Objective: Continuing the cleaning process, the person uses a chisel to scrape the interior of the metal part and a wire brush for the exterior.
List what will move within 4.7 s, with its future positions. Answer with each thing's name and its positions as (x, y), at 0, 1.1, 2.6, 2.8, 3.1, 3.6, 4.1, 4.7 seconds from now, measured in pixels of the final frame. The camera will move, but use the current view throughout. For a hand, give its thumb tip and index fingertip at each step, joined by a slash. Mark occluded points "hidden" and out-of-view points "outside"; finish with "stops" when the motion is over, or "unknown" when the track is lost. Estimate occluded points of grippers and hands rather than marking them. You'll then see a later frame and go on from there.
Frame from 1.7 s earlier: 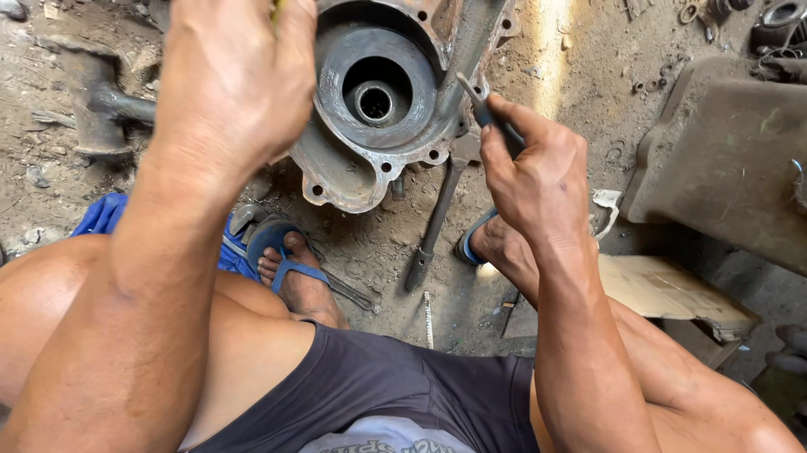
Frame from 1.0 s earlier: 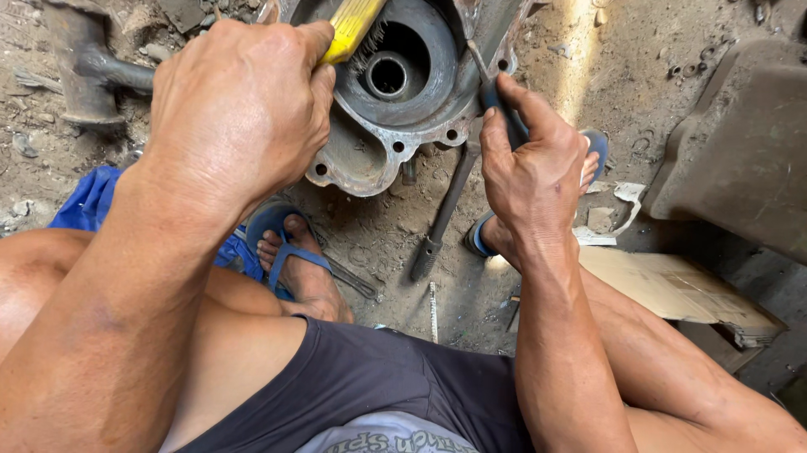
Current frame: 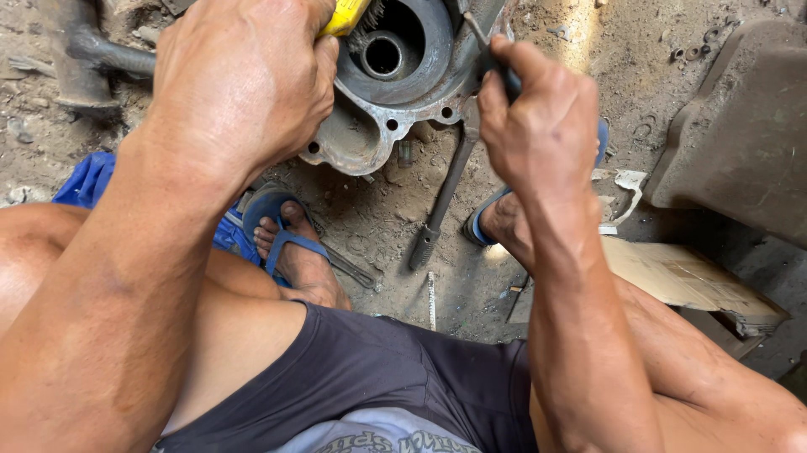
yellow wire brush: (345, 14) outside outside outside outside outside outside outside
blue-handled chisel: (497, 65) (491, 54) (489, 27) (487, 14) (483, 14) outside outside outside
left hand: (329, 53)/(306, 45) (357, 19)/outside outside outside outside outside outside outside
right hand: (503, 68)/(488, 66) (497, 70)/(495, 46) (497, 39)/(487, 26) (493, 24)/(483, 18) (494, 28)/(487, 16) (477, 16)/(462, 19) (495, 21)/outside outside

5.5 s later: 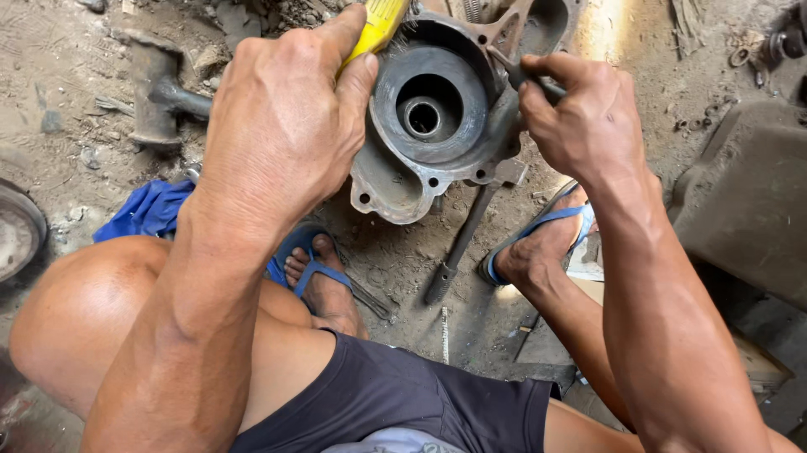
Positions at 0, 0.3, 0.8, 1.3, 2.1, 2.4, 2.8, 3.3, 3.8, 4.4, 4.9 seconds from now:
yellow wire brush: (380, 24) (383, 28) (387, 34) (384, 47) (362, 46) (359, 41) (350, 32) (322, 9) (322, 2) outside (362, 17)
blue-handled chisel: (522, 78) (520, 89) (503, 85) (503, 84) (496, 64) (497, 57) (533, 43) (538, 23) (489, 6) outside outside
left hand: (371, 65)/(362, 45) (376, 65)/(358, 65) (382, 69)/(359, 60) (380, 74)/(358, 61) (359, 79)/(335, 62) (360, 75)/(335, 58) (352, 63)/(327, 64) (320, 32)/(310, 40) (318, 35)/(308, 46) (335, 55)/(319, 58) (342, 81)/(330, 73)
right hand: (521, 83)/(516, 64) (519, 100)/(518, 73) (510, 112)/(505, 74) (499, 99)/(497, 64) (498, 67)/(500, 42) (499, 62)/(499, 40) (540, 56)/(535, 40) (582, 8)/(602, 11) outside outside outside

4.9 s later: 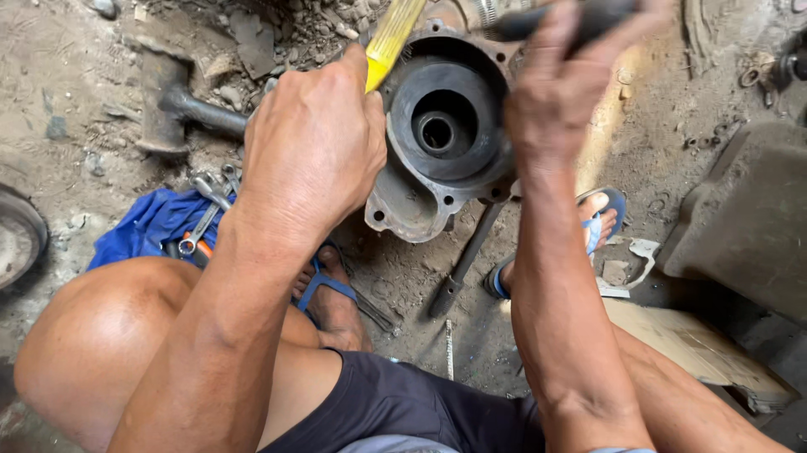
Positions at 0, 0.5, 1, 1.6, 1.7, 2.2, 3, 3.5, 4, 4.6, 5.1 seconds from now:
yellow wire brush: (388, 45) (393, 50) (399, 50) (400, 55) (403, 55) (404, 53) (409, 46) (409, 44) (404, 44) (393, 35) (555, 12)
blue-handled chisel: (536, 23) (524, 40) (540, 47) (567, 58) (551, 55) (546, 49) (566, 46) (561, 51) (541, 38) (522, 40) (709, 101)
left hand: (366, 108)/(353, 99) (367, 111)/(353, 102) (370, 113)/(355, 109) (377, 116)/(360, 110) (376, 119)/(360, 111) (376, 118)/(361, 114) (376, 122)/(364, 112) (379, 122)/(366, 106) (375, 115)/(358, 109) (364, 104)/(350, 100) (485, 64)/(475, 74)
right hand: (559, 18)/outside (559, 35)/(612, 12) (576, 46)/(623, 33) (582, 60)/(625, 50) (580, 60)/(627, 48) (576, 53)/(618, 39) (585, 58)/(620, 46) (582, 61)/(613, 50) (566, 45)/(606, 23) (557, 41)/(587, 23) (758, 117)/(776, 117)

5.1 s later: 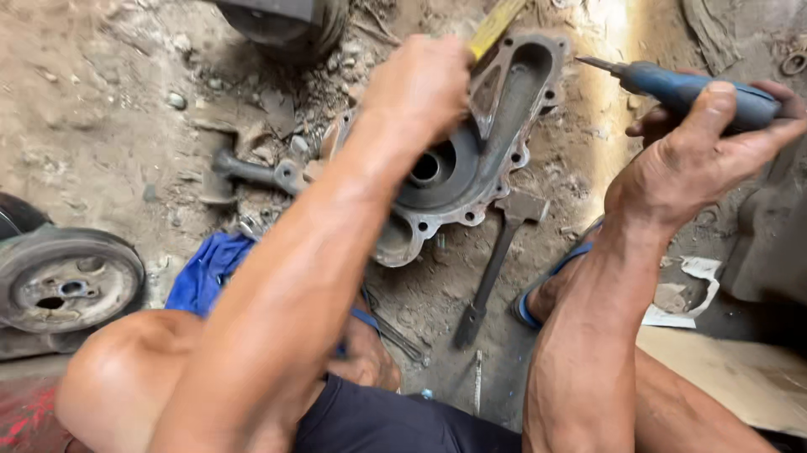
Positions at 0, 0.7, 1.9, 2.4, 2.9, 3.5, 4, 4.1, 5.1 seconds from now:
yellow wire brush: (489, 30) (353, 82) (359, 85) (384, 63) (332, 83) (341, 58) (430, 108) (490, 97) (508, 67)
blue-handled chisel: (668, 87) (679, 89) (677, 109) (670, 112) (519, 88) (508, 102) (584, 84) (639, 129) (640, 134)
left hand: (431, 88)/(429, 97) (327, 140)/(345, 135) (340, 151)/(351, 154) (368, 115)/(383, 128) (303, 143)/(320, 111) (328, 113)/(339, 85) (400, 182)/(423, 156) (464, 168)/(453, 164) (471, 117)/(469, 108)
right hand: (724, 96)/(750, 93) (753, 94)/(762, 93) (763, 116)/(767, 113) (721, 103)/(767, 120) (540, 78)/(555, 100) (535, 81)/(546, 95) (632, 93)/(629, 109) (693, 136)/(687, 156) (673, 130)/(683, 142)

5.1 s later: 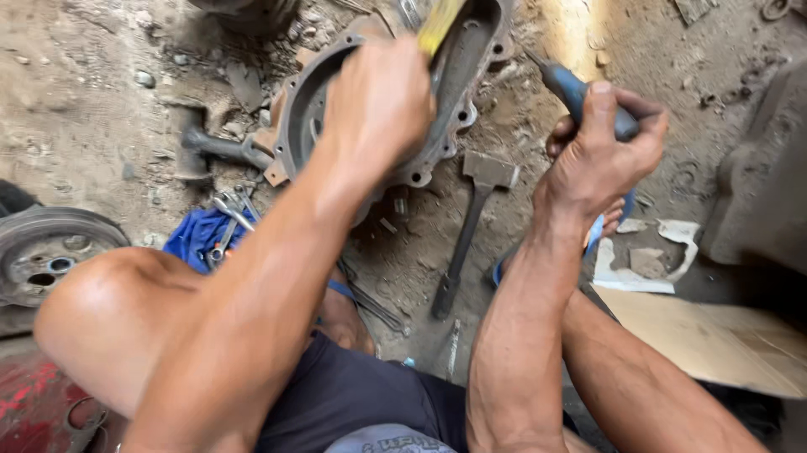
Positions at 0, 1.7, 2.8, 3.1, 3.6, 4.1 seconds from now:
yellow wire brush: (436, 28) hidden hidden outside outside outside
blue-handled chisel: (571, 91) (442, 102) (437, 93) (439, 95) (431, 93) (432, 90)
left hand: (402, 80)/(406, 73) (223, 30)/(216, 56) (256, 31)/(225, 75) (252, 32)/outside stops
right hand: (601, 85)/(613, 97) (443, 123)/(441, 101) (442, 107)/(440, 95) (443, 108)/(444, 108) (440, 109)/(444, 131) (442, 106)/(440, 108)

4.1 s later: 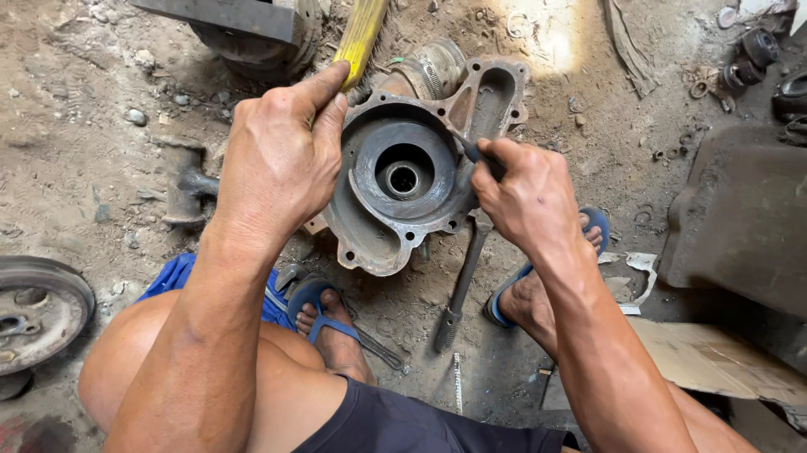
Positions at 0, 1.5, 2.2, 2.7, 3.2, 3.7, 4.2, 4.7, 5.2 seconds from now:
yellow wire brush: (357, 43) (371, 89) (378, 104) (361, 94) (371, 95) (368, 94) (455, 61) (417, 10) (507, 33)
blue-handled chisel: (475, 152) (473, 156) (457, 134) (481, 142) (467, 134) (453, 131) (526, 147) (540, 113) (557, 128)
left hand: (345, 107)/(348, 72) (347, 146)/(363, 134) (357, 149)/(366, 139) (338, 157)/(346, 134) (347, 157)/(356, 131) (345, 151)/(353, 128) (437, 108)/(424, 121) (412, 96)/(402, 102) (490, 101)/(491, 100)
right hand: (486, 167)/(480, 167) (473, 174)/(473, 157) (459, 154)/(457, 135) (479, 159)/(478, 143) (477, 144)/(470, 128) (470, 145)/(463, 129) (530, 165)/(534, 149) (550, 143)/(554, 133) (564, 149)/(567, 138)

